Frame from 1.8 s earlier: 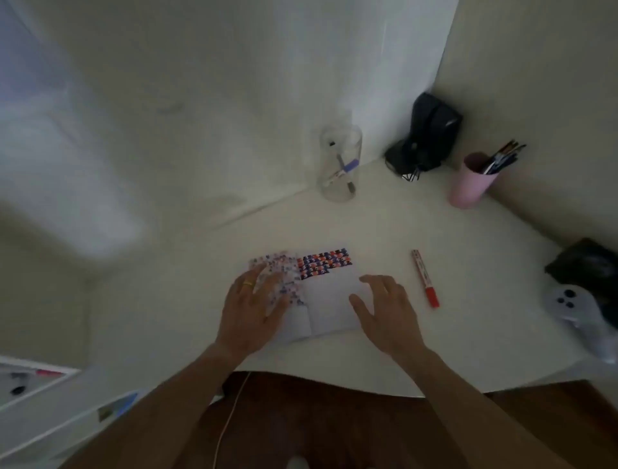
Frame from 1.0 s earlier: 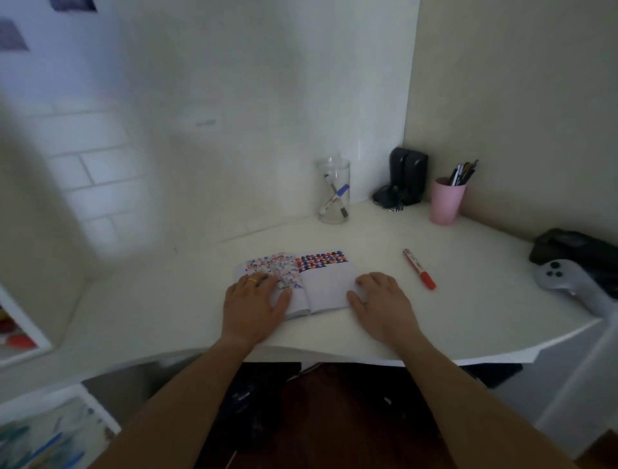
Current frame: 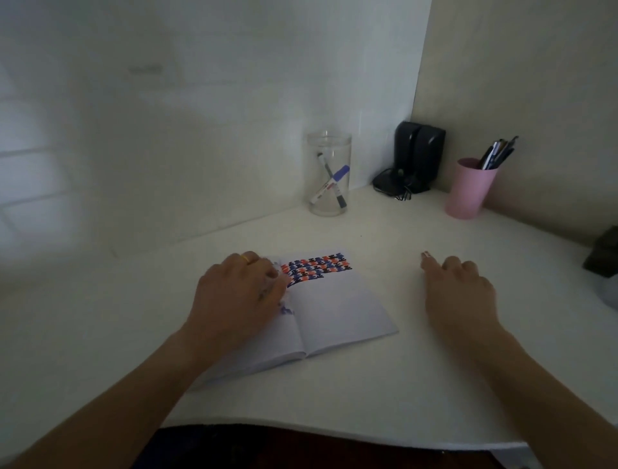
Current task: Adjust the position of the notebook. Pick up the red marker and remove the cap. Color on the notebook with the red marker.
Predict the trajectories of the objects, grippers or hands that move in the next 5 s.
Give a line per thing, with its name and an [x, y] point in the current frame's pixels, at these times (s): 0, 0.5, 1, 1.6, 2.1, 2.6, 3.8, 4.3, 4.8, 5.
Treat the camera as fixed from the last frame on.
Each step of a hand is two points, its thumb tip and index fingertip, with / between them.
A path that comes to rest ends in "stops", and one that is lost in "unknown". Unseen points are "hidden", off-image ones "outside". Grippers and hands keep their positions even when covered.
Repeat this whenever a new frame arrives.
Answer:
red marker with white barrel: [428, 259] [341, 238] [341, 240] [338, 240] [340, 233] [381, 217] [363, 250] stops
red marker cap: [418, 283] [361, 263] [317, 261] [301, 253] [305, 247] [277, 227] [293, 265] stops
left hand: [284, 277]/[272, 279] [301, 258]/[312, 261] [301, 248]/[305, 256] [310, 254]/[302, 248] [306, 234]/[290, 265] [282, 225]/[276, 240] [299, 264]/[302, 263] stops
right hand: [440, 278]/[429, 252] [345, 241]/[338, 219] [330, 238]/[325, 240] [321, 237]/[315, 247] [323, 231]/[314, 241] [363, 208]/[355, 219] [338, 263]/[336, 263] stops

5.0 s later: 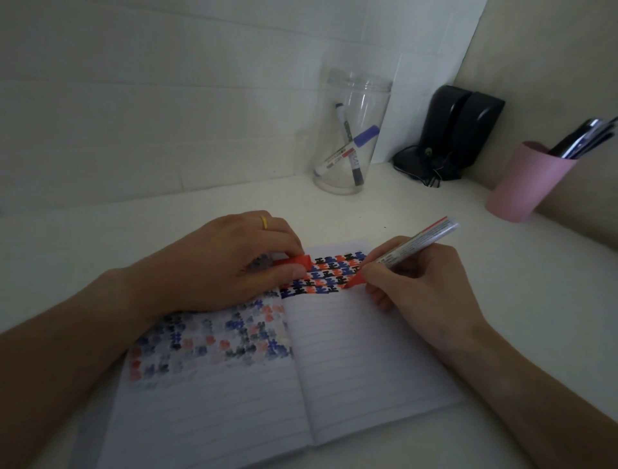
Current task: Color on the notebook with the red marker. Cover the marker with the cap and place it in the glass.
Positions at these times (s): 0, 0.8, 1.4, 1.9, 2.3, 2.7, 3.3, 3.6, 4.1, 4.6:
red marker with white barrel: [400, 252] [403, 253] [408, 234] [397, 235] [389, 237] [372, 243] [380, 239] [355, 276] [345, 272] [396, 104]
red marker cap: [294, 263] [294, 263] [293, 264] [291, 235] [296, 235] [306, 236] [316, 236] [307, 226] [359, 220] [427, 81]
left hand: [308, 265]/[308, 262] [308, 265]/[308, 263] [308, 265]/[308, 261] [290, 235]/[305, 222] [296, 242]/[303, 223] [303, 243]/[307, 221] [313, 229]/[317, 238] [309, 222]/[318, 206] [299, 246]/[307, 243] [293, 254]/[299, 265]
right hand: [366, 271]/[362, 270] [367, 271]/[361, 271] [368, 248]/[372, 239] [378, 235]/[380, 230] [388, 236]/[369, 226] [373, 241]/[362, 233] [383, 240]/[365, 225] [342, 272]/[359, 263] [352, 261]/[363, 201] [388, 117]/[448, 61]

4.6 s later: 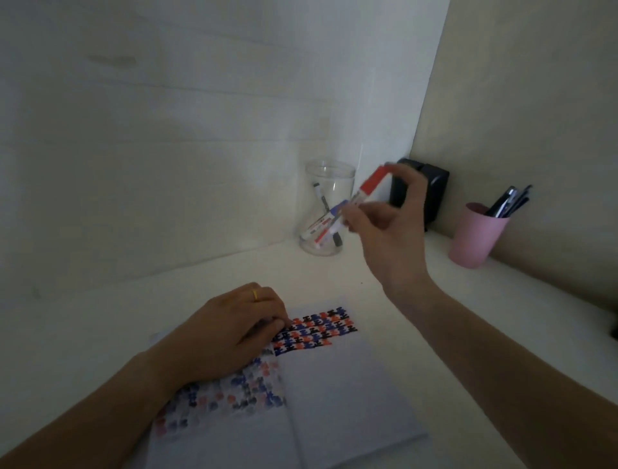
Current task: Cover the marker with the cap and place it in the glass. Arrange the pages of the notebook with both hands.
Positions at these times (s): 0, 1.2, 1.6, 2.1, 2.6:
red marker with white barrel: [348, 207] [314, 222] stops
red marker cap: [374, 180] [311, 198] stops
right hand: [346, 210]/[382, 172] [334, 163]/[329, 164] [339, 192]/[334, 183] [329, 324]/[333, 315] [331, 321]/[333, 314]

